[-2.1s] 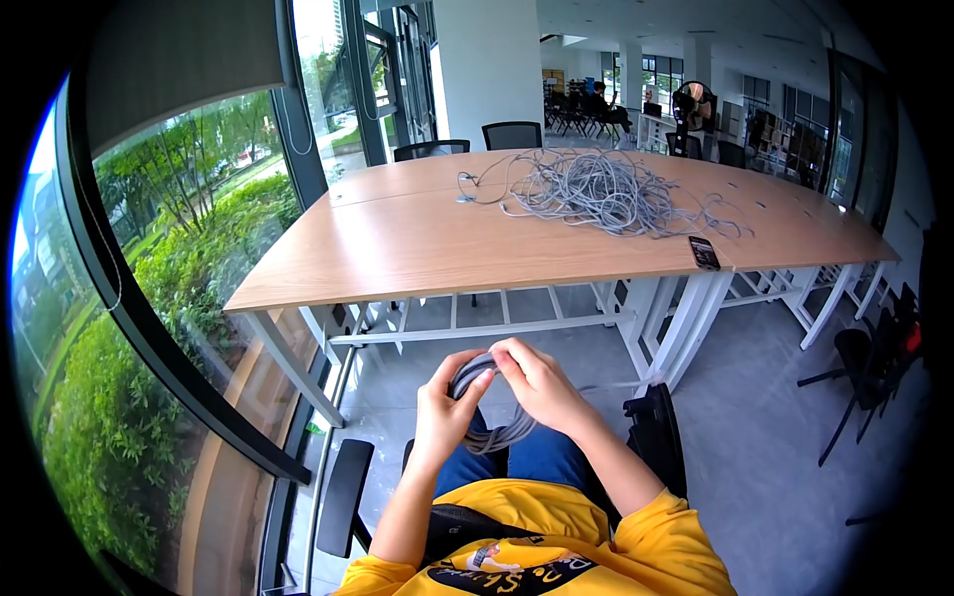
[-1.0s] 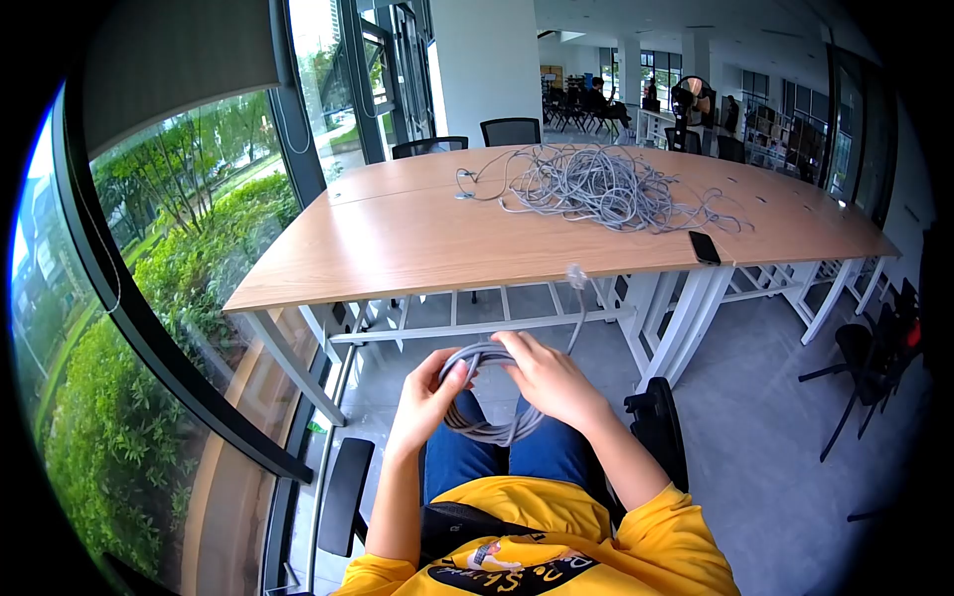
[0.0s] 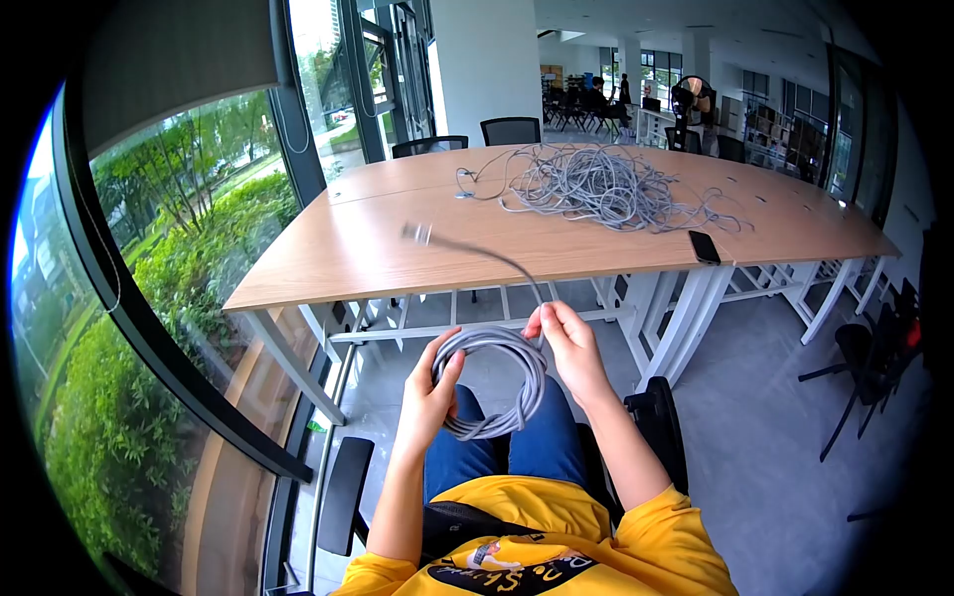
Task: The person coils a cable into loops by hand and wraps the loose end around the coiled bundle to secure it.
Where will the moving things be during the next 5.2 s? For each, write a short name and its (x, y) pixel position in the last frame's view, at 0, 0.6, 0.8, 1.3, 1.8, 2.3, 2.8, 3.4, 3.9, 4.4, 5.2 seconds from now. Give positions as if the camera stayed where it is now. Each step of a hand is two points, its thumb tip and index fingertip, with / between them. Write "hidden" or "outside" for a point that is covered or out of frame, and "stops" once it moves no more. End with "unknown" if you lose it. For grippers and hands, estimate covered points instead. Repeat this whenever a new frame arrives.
coiled grey network cable: (489, 383) (500, 406) (494, 397) (501, 412) (489, 397) (516, 407) (522, 434) (512, 437) (510, 410) (514, 398) (500, 412)
left hand: (461, 357)/(459, 336) (492, 385)/(492, 354) (481, 373)/(480, 350) (497, 381)/(495, 367) (498, 393)/(492, 365) (505, 419)/(513, 396) (520, 435)/(528, 418) (522, 420)/(505, 384) (522, 432)/(502, 350) (492, 371)/(496, 358) (471, 373)/(482, 365)
right hand: (546, 310)/(533, 327) (513, 341)/(530, 357) (490, 375)/(523, 363) (481, 359)/(510, 348) (510, 342)/(511, 322) (499, 363)/(495, 368) (506, 324)/(509, 319) (480, 380)/(469, 367) (510, 336)/(514, 317) (551, 302)/(546, 291) (499, 376)/(482, 350)

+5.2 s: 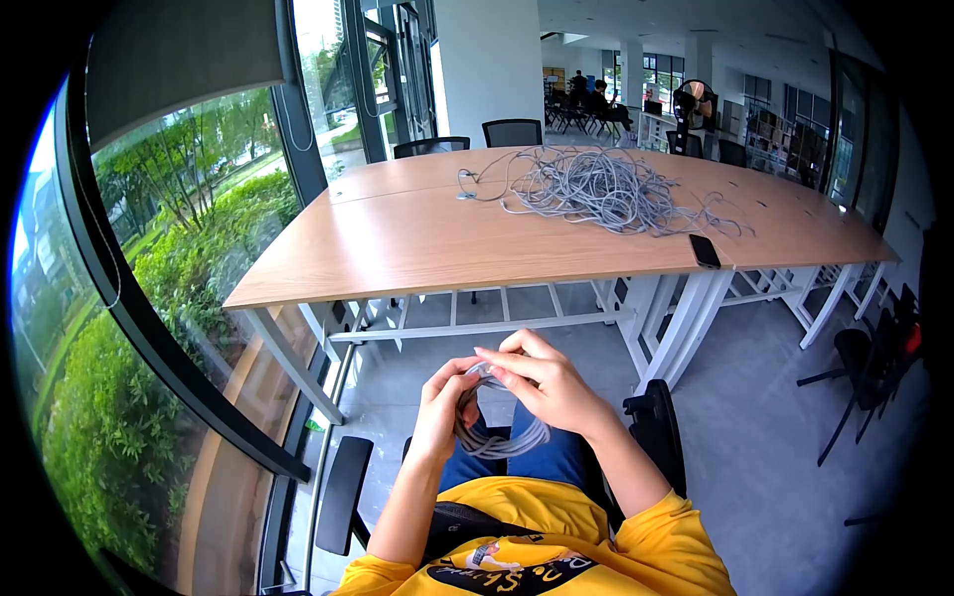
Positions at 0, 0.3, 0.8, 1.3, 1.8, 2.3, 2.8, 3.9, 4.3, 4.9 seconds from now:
left hand: (473, 373)/(483, 365) (476, 376)/(486, 368) (472, 370)/(484, 361) (449, 356)/(466, 369) (482, 368)/(484, 363) (475, 368)/(479, 363) (474, 366)/(478, 363) (475, 368)/(476, 364) (480, 373)/(480, 371) (486, 375)/(479, 372)
right hand: (501, 376)/(484, 351) (503, 378)/(510, 370) (524, 322)/(528, 321) (583, 281)/(582, 293) (502, 373)/(509, 369) (497, 372)/(504, 368) (497, 369)/(502, 363) (499, 373)/(502, 370) (502, 378)/(506, 377) (505, 373)/(514, 370)

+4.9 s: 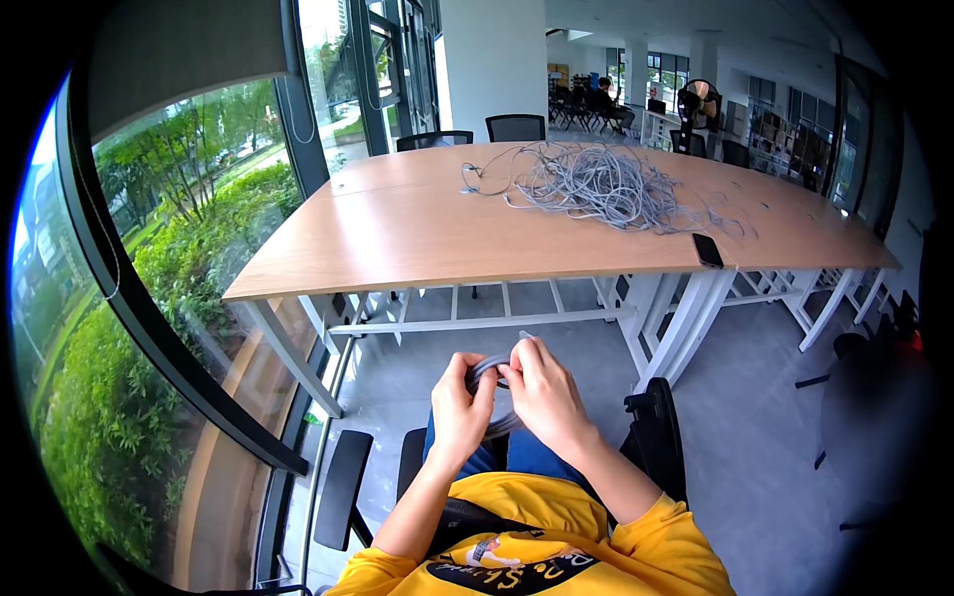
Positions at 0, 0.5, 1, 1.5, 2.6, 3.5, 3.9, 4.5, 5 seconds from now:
coiled grey network cable: (495, 396) (492, 395) (498, 396) (497, 385) (508, 419) (512, 449) (519, 446) (516, 442) (512, 402)
left hand: (490, 370)/(483, 367) (478, 365)/(478, 360) (489, 369)/(484, 358) (487, 366)/(483, 355) (495, 386)/(502, 378) (487, 404)/(502, 397) (484, 409)/(501, 401) (482, 442)/(497, 426) (471, 374)/(476, 369)
right hand: (509, 369)/(519, 366) (504, 369)/(514, 365) (508, 369)/(517, 368) (510, 361)/(519, 341) (525, 414)/(513, 383) (533, 430)/(522, 418) (525, 403)/(520, 416) (522, 405)/(509, 417) (568, 349)/(555, 319)

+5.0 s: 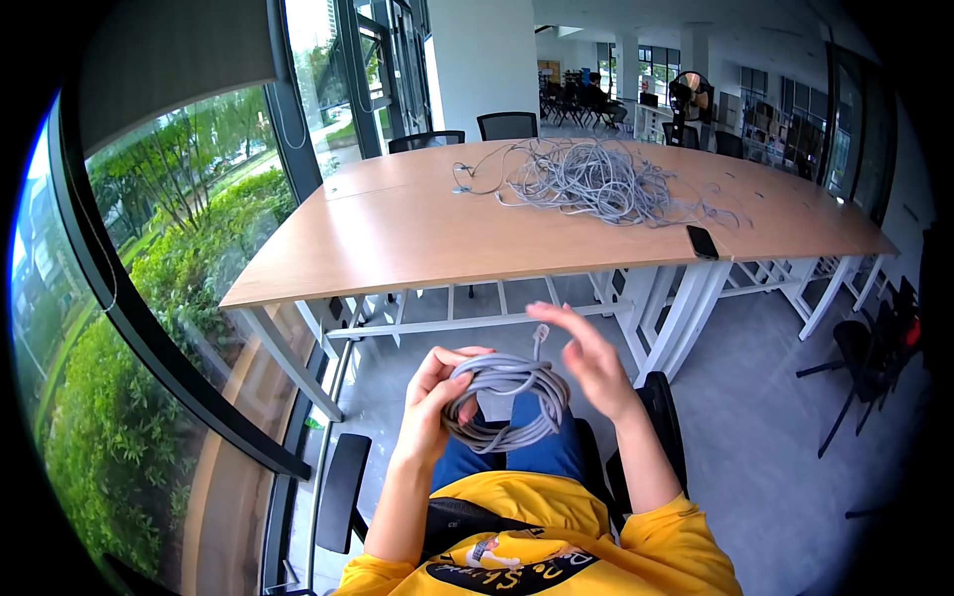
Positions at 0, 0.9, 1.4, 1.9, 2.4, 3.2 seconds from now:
left hand: (462, 375)/(466, 370) (508, 409)/(504, 394) (505, 381)/(501, 380) (505, 391)/(502, 394) (473, 368)/(501, 405) (458, 358)/(488, 370)
right hand: (557, 348)/(544, 317) (515, 389)/(507, 364) (509, 367)/(514, 346) (501, 366)/(521, 350) (514, 354)/(508, 332) (530, 325)/(528, 354)

